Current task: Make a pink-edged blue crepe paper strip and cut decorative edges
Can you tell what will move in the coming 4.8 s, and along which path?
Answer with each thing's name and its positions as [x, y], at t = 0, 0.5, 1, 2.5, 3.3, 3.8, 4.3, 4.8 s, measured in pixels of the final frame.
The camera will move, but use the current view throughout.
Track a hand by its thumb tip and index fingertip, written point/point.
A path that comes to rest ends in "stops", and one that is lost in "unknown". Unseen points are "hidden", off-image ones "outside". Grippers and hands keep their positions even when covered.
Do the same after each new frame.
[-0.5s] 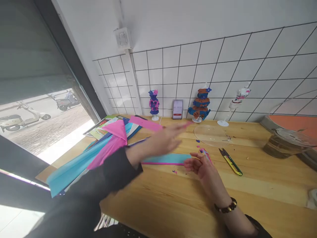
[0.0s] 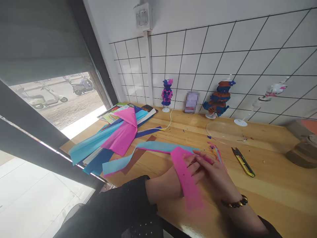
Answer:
pink crepe paper strip: [182, 169] [192, 179] [194, 195] [211, 162] [209, 171] [204, 169] [205, 164] [208, 164]
left hand: [197, 184]/[205, 171] [182, 169]/[183, 158] [189, 172]/[188, 170] [197, 173]/[198, 173] [198, 177]/[196, 180] [197, 169]/[197, 171] [195, 162]/[196, 162] [194, 160]/[195, 160]
right hand: [198, 157]/[193, 152] [198, 176]/[191, 170] [206, 191]/[196, 181] [234, 155]/[234, 154] [194, 173]/[190, 165] [205, 173]/[202, 172] [208, 169]/[204, 167] [209, 168]/[205, 166]

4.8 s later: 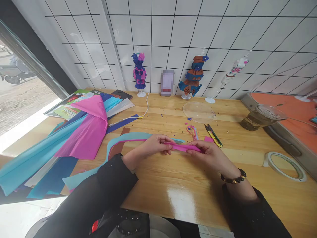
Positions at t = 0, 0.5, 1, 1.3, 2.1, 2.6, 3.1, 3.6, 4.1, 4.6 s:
blue crepe paper strip with pink edge: [131, 137] [131, 137] [131, 137] [131, 137] [136, 136] [134, 132] [134, 132] [133, 131] [135, 130] [135, 129]
pink crepe paper strip: [187, 148] [187, 150] [186, 151] [183, 151] [181, 152] [184, 150] [181, 148] [184, 146] stops
left hand: [174, 148]/[175, 146] [174, 148]/[176, 148] [172, 148]/[175, 147] [170, 145]/[175, 149] [172, 143]/[176, 142] [175, 138]/[173, 141] [176, 144]/[174, 145] [172, 140]/[175, 139] stops
right hand: [189, 152]/[185, 150] [190, 152]/[187, 152] [192, 154]/[187, 153] [191, 152]/[187, 154] [181, 150]/[179, 153] [182, 146]/[182, 151] [181, 146]/[179, 149] [181, 142]/[186, 147] [181, 141]/[190, 144] [183, 141]/[187, 146]

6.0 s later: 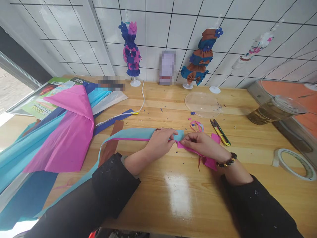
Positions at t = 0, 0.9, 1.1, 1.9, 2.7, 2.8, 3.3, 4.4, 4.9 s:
pink crepe paper strip: [193, 151] [192, 151] [191, 150] [196, 152] [188, 144] stops
left hand: [172, 141]/[178, 136] [172, 140]/[177, 140] [174, 140]/[177, 142] [177, 148]/[172, 147] [175, 147]/[171, 148] [175, 147]/[171, 148] [175, 147]/[172, 146] [178, 148]/[174, 145] [177, 146]/[172, 147]
right hand: [182, 143]/[189, 148] [180, 141]/[187, 146] [180, 141]/[186, 146] [181, 141]/[187, 145] [188, 141]/[193, 146] [188, 141]/[193, 146] [186, 141]/[193, 146] [183, 139]/[193, 145] [183, 138]/[193, 144]

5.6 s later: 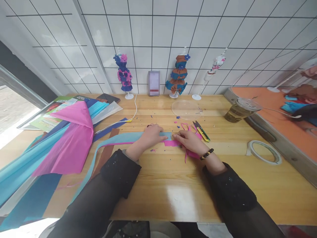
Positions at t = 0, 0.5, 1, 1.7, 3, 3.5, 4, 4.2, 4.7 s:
blue crepe paper strip with pink edge: [124, 138] [124, 138] [124, 139] [124, 141] [136, 140] [132, 133] [156, 140] [164, 147] [165, 152]
pink crepe paper strip: [177, 144] [181, 145] [190, 154] [191, 153] [176, 130] [160, 126] [169, 124] [176, 120] [177, 124]
yellow and black thread snips: [201, 131] [201, 131] [201, 131] [201, 131] [204, 133] [206, 128] [183, 133] [185, 134] [186, 134]
left hand: [167, 137]/[162, 135] [168, 138]/[164, 139] [170, 140]/[166, 141] [170, 144]/[168, 146] [156, 129]/[148, 131] [144, 113]/[139, 116] [167, 121]/[167, 124] [176, 128]/[176, 126] [175, 134]/[174, 127]
right hand: [174, 135]/[177, 142] [176, 142]/[171, 137] [173, 142]/[167, 136] [175, 141]/[170, 133] [200, 126]/[201, 129] [202, 122]/[200, 125] [177, 129]/[173, 127] [176, 129]/[177, 134] [175, 130]/[182, 138]

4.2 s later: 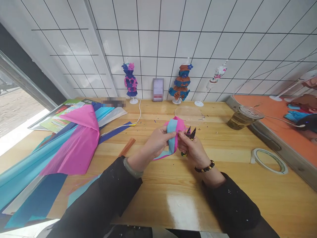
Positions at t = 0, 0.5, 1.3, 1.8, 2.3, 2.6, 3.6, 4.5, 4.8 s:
blue crepe paper strip with pink edge: [168, 151] [168, 156] [159, 158] [158, 158] [159, 161] [159, 162] stops
pink crepe paper strip: [180, 126] [181, 129] [168, 126] [168, 126] [172, 128] stops
yellow and black thread snips: [188, 139] [190, 139] [178, 145] [174, 147] [175, 146] stops
left hand: [180, 133]/[180, 131] [178, 139]/[178, 132] [167, 127]/[166, 129] [169, 131]/[167, 128] [172, 134]/[170, 130] [173, 134]/[171, 130] [174, 136]/[173, 132] stops
right hand: [180, 134]/[181, 139] [178, 135]/[186, 143] [178, 136]/[174, 144] [174, 139]/[173, 150] [176, 137]/[175, 149] [176, 137]/[174, 147] [178, 136]/[175, 144] stops

